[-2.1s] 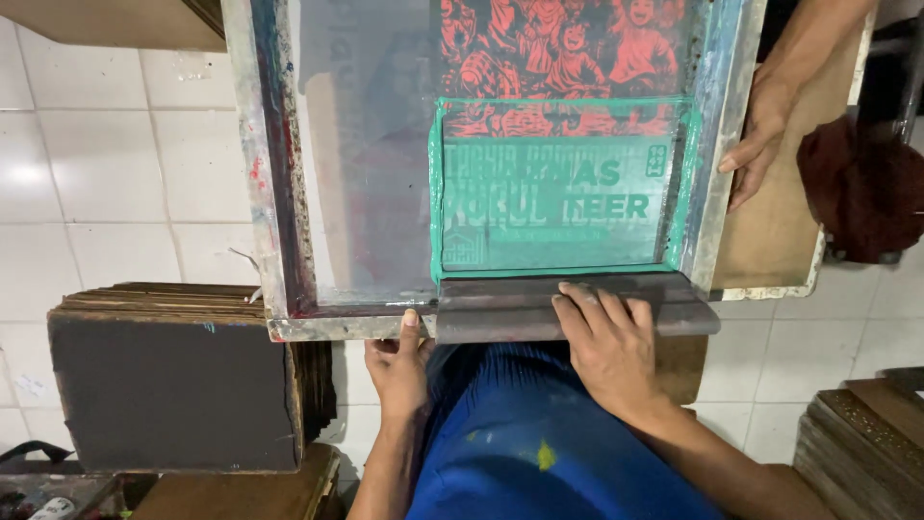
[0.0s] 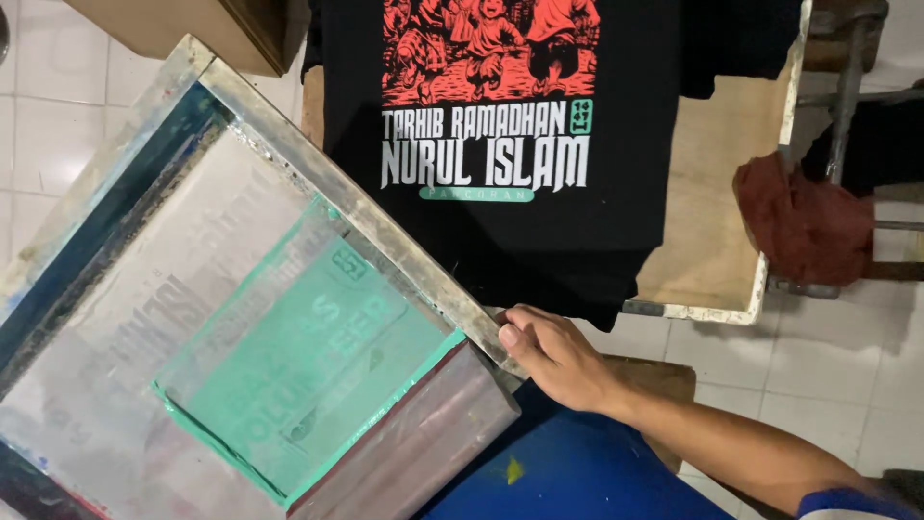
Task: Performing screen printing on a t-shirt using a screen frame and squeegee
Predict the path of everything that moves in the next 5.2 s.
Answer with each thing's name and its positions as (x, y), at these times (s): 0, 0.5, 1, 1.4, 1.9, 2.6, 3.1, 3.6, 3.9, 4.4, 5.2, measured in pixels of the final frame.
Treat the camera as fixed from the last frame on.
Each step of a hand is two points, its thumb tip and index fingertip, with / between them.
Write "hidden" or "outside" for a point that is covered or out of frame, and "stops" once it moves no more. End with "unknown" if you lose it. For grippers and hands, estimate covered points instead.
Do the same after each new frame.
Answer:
screen printing frame: (202, 347) (203, 441) (222, 251) (383, 144) (425, 138) (428, 134) (428, 132) (426, 131) (427, 147) (447, 132) (445, 129)
dark brown squeegee: (411, 441) outside (378, 417) (470, 315) (498, 299) (501, 301) (501, 300) (500, 302) (500, 323) (503, 285) (502, 285)
right hand: (509, 327)/(518, 351) (545, 389)/(537, 390) (529, 313)/(538, 310) (619, 340)/(623, 270) (639, 297)/(644, 276) (636, 291)/(646, 274) (635, 288)/(645, 270) (640, 298)/(647, 272) (667, 174)/(676, 148) (657, 165)/(671, 147) (656, 165)/(669, 143)

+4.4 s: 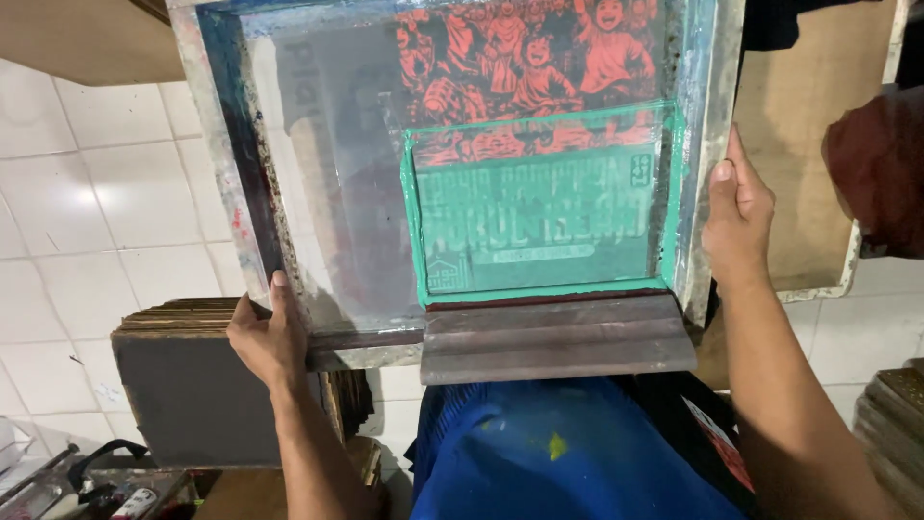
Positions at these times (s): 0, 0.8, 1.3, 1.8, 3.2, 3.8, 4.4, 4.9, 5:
left hand: (277, 277)/(276, 323) (276, 276)/(270, 326) (278, 277)/(273, 326) (278, 275)/(280, 312) (276, 272)/(274, 321) (324, 343)/(352, 325) (356, 344)/(369, 372) (360, 340)/(365, 386) (360, 340)/(364, 385)

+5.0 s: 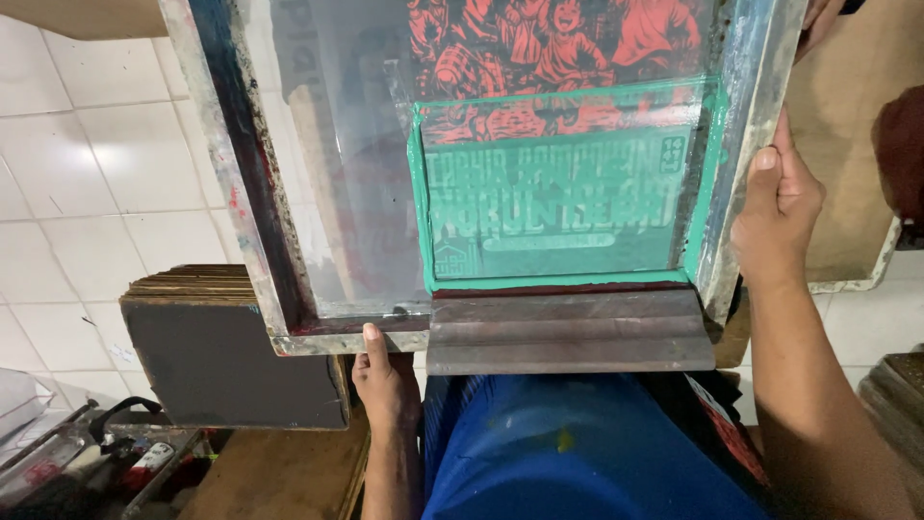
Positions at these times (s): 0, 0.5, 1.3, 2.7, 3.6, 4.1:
screen printing frame: (488, 142) (483, 141) (463, 136) (457, 140) (461, 139) (481, 134)
left hand: (367, 328)/(371, 373) (370, 328)/(371, 375) (364, 329)/(377, 369) (404, 336)/(375, 315) (413, 330)/(403, 333) (415, 330)/(398, 321)
right hand: (768, 152)/(786, 110) (767, 154)/(786, 114) (764, 154)/(777, 109) (765, 158)/(788, 120) (766, 157)/(808, 171) (766, 163)/(809, 175)

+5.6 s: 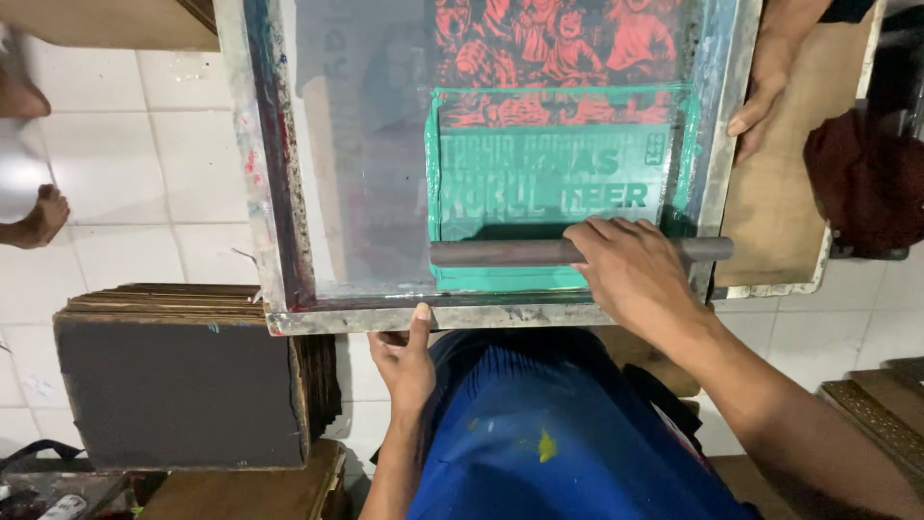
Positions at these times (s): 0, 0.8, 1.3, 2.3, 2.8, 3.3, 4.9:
screen printing frame: (488, 123) (470, 128) (462, 135) (488, 113) (493, 118) (478, 120) (316, 518)
dark brown squeegee: (580, 250) (585, 67) (580, 106) (583, 163) (570, 298) (561, 306) (501, 509)
left hand: (426, 315)/(399, 312) (414, 307)/(401, 314) (414, 310)/(396, 309) (416, 312)/(398, 310) (423, 311)/(400, 310) (299, 243)/(237, 240) unknown
right hand: (582, 267)/(575, 256) (583, 87)/(586, 69) (593, 116)/(570, 93) (593, 183)/(565, 147) (571, 301)/(556, 287) (712, 273)/(724, 257) (571, 402)/(584, 411)

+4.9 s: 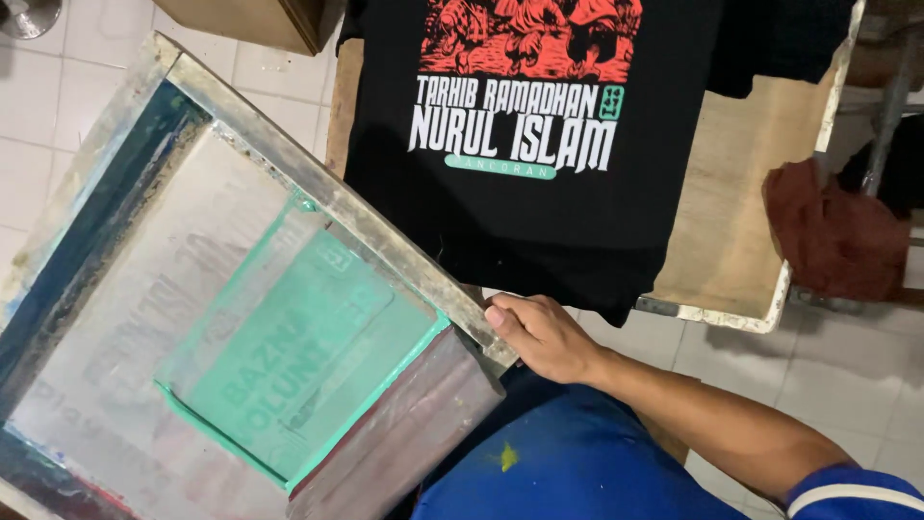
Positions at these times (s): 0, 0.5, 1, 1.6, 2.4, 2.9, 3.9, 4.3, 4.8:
screen printing frame: (195, 339) (145, 279) (237, 136) (463, 70) (453, 75) (475, 78) (469, 64) (471, 62) (462, 62)
dark brown squeegee: (401, 433) (368, 406) (377, 321) (509, 253) (509, 259) (515, 255) (517, 243) stops
right hand: (493, 313)/(509, 338) (489, 294)/(477, 317) (533, 225)/(509, 217) (653, 260)/(662, 254) (652, 258)/(663, 248) (653, 259)/(667, 232) (682, 151)/(692, 119) (681, 155)/(693, 122) (683, 139)/(692, 129)

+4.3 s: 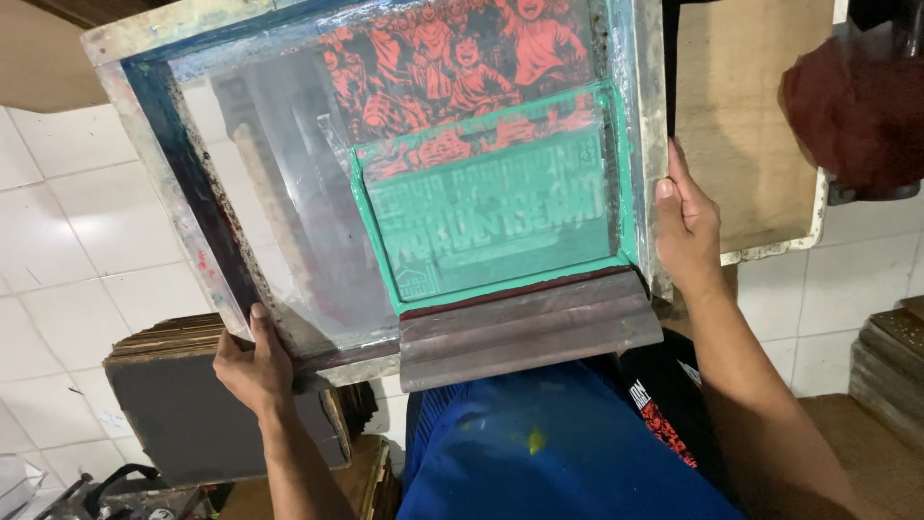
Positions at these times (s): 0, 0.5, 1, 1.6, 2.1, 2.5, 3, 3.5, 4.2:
screen printing frame: (401, 166) (391, 170) (388, 167) (387, 170) (388, 168) (414, 171) (426, 167) (419, 167) (398, 175)
left hand: (256, 307)/(263, 345) (254, 310)/(260, 332) (254, 310)/(259, 341) (254, 310)/(256, 348) (264, 316)/(257, 328) (315, 375)/(337, 352) (355, 357)/(365, 396) (358, 358)/(370, 366) (350, 357)/(367, 390)
right hand: (666, 187)/(670, 145) (665, 178)/(670, 146) (661, 148)/(666, 119) stops

